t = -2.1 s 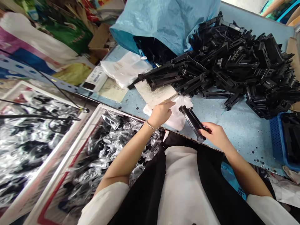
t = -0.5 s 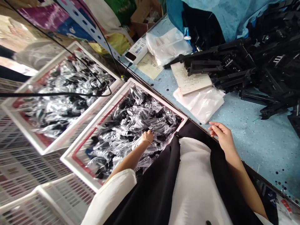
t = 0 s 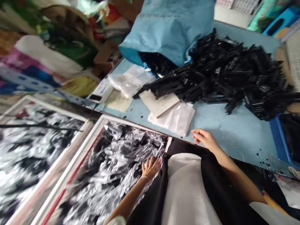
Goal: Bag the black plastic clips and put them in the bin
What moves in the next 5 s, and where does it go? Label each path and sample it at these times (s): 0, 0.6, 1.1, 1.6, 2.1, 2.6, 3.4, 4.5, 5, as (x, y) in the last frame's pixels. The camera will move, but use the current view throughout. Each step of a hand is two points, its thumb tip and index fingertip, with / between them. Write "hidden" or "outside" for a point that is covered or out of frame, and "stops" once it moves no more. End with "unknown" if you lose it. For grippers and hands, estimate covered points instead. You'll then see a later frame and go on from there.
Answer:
black plastic clip: hidden (225, 103) (243, 129) (238, 133) (228, 126) (219, 131) (248, 126) stops
black plastic clip: hidden hidden (239, 106) (239, 106) (239, 106) (238, 107) (245, 135) (250, 126) (241, 122)
left hand: (158, 168)/(159, 160) (212, 122)/(207, 106) (229, 137)/(223, 117) (224, 137)/(222, 120) (220, 121)/(215, 112) (212, 126)/(212, 121) (242, 133)/(233, 132) (238, 138)/(219, 116) (231, 120)/(218, 112)
right hand: (195, 134)/(192, 132) (217, 100)/(218, 98) (232, 124)/(229, 123) (233, 124)/(230, 132) (222, 134)/(221, 138) (225, 112)/(228, 111) (243, 126)/(238, 127) (218, 137)/(218, 147) (224, 148)/(220, 147)

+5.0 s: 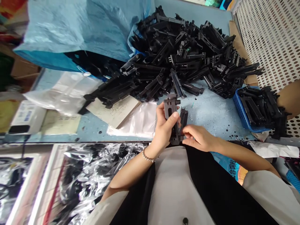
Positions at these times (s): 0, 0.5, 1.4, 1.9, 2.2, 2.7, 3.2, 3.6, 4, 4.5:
black plastic clip: (172, 119) (169, 117) (179, 122) (183, 124) (196, 118) stops
black plastic clip: (193, 89) (193, 89) (184, 113) (171, 120) (170, 117) (187, 117) stops
black plastic clip: (177, 84) (177, 84) (177, 84) (177, 84) (177, 84) (178, 86) (178, 121) (169, 118) (163, 115) (174, 121)
left hand: (178, 114)/(171, 106) (176, 114)/(166, 107) (188, 112)/(180, 98) (176, 114)/(172, 100) (170, 115)/(166, 103) (175, 113)/(172, 106) (183, 121)/(178, 110) (172, 113)/(168, 109) (162, 108)/(161, 109) (173, 117)/(169, 109)
right hand: (182, 142)/(183, 140) (179, 140)/(183, 142) (194, 124)/(191, 118) (181, 124)/(185, 126) (175, 138)/(180, 137) (180, 91)/(179, 90) (185, 115)/(187, 112) (176, 129)/(181, 129) (169, 133)/(173, 132) (221, 89)/(216, 87)

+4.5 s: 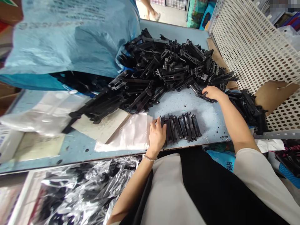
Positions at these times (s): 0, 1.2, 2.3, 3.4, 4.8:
black plastic clip: (201, 91) (164, 126) (142, 133) (121, 125) (129, 133)
clear plastic bag: hidden hidden hidden (135, 137) (134, 126)
left hand: (165, 125)/(160, 118) (169, 121)/(173, 121) (132, 122)/(148, 124) (139, 131)/(132, 135) (143, 150)/(148, 135)
right hand: (207, 94)/(202, 93) (182, 124)/(180, 122) (172, 138)/(170, 135) (136, 128)/(140, 133) (144, 137)/(148, 138)

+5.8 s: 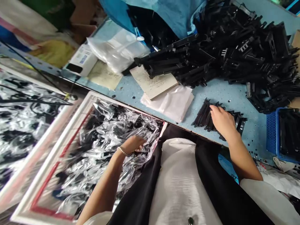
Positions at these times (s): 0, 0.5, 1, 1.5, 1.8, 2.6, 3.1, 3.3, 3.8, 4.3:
black plastic clip: (213, 119) (213, 119) (213, 119) (213, 119) (213, 119) (213, 119) (213, 119) (213, 119) (210, 113) (201, 109)
black plastic clip: (202, 114) (201, 108) (191, 114) (198, 107) (190, 113) (186, 106) (131, 131) hidden hidden hidden
clear plastic bag: hidden (181, 102) (181, 101) (180, 100) (182, 100) (184, 103) (131, 133) hidden hidden hidden
right hand: (208, 114)/(205, 109) (201, 116)/(207, 104) (198, 114)/(192, 118) (202, 112)/(193, 114) (193, 117)/(190, 117) (194, 110)/(188, 112) (176, 127)/(169, 122) (180, 124)/(175, 122) (208, 121)/(215, 108) (205, 116)/(201, 118)

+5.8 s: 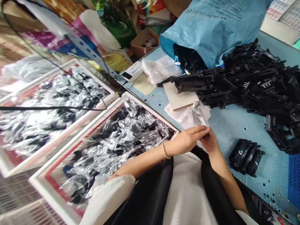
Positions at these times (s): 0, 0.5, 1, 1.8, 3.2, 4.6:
black plastic clip: (242, 156) (242, 156) (238, 158) (222, 144) (206, 126) (139, 118)
clear plastic bag: hidden hidden (193, 119) (197, 118) (198, 118) (139, 118)
right hand: (204, 124)/(195, 129) (197, 136)/(194, 131) (235, 144)/(233, 142) (228, 147)/(218, 139) (205, 133)/(199, 129) (238, 147)/(242, 142)

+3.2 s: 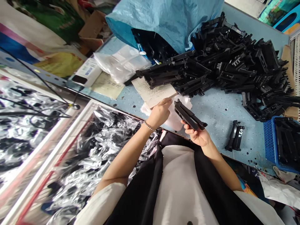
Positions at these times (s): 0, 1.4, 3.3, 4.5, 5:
black plastic clip: (235, 136) (235, 136) (179, 114) (105, 132) hidden
black plastic clip: (190, 116) (112, 128) hidden hidden hidden
clear plastic bag: (180, 109) (115, 127) hidden hidden hidden
clear plastic bag: hidden (177, 111) (181, 109) (110, 131) hidden
left hand: (166, 109)/(174, 104) (127, 124)/(126, 130) (187, 136)/(196, 127) (120, 129)/(114, 130) (125, 128)/(123, 124)
right hand: (189, 124)/(183, 122) (221, 128)/(224, 122) (184, 128)/(182, 124) (185, 127)/(184, 125) (183, 126)/(181, 126)

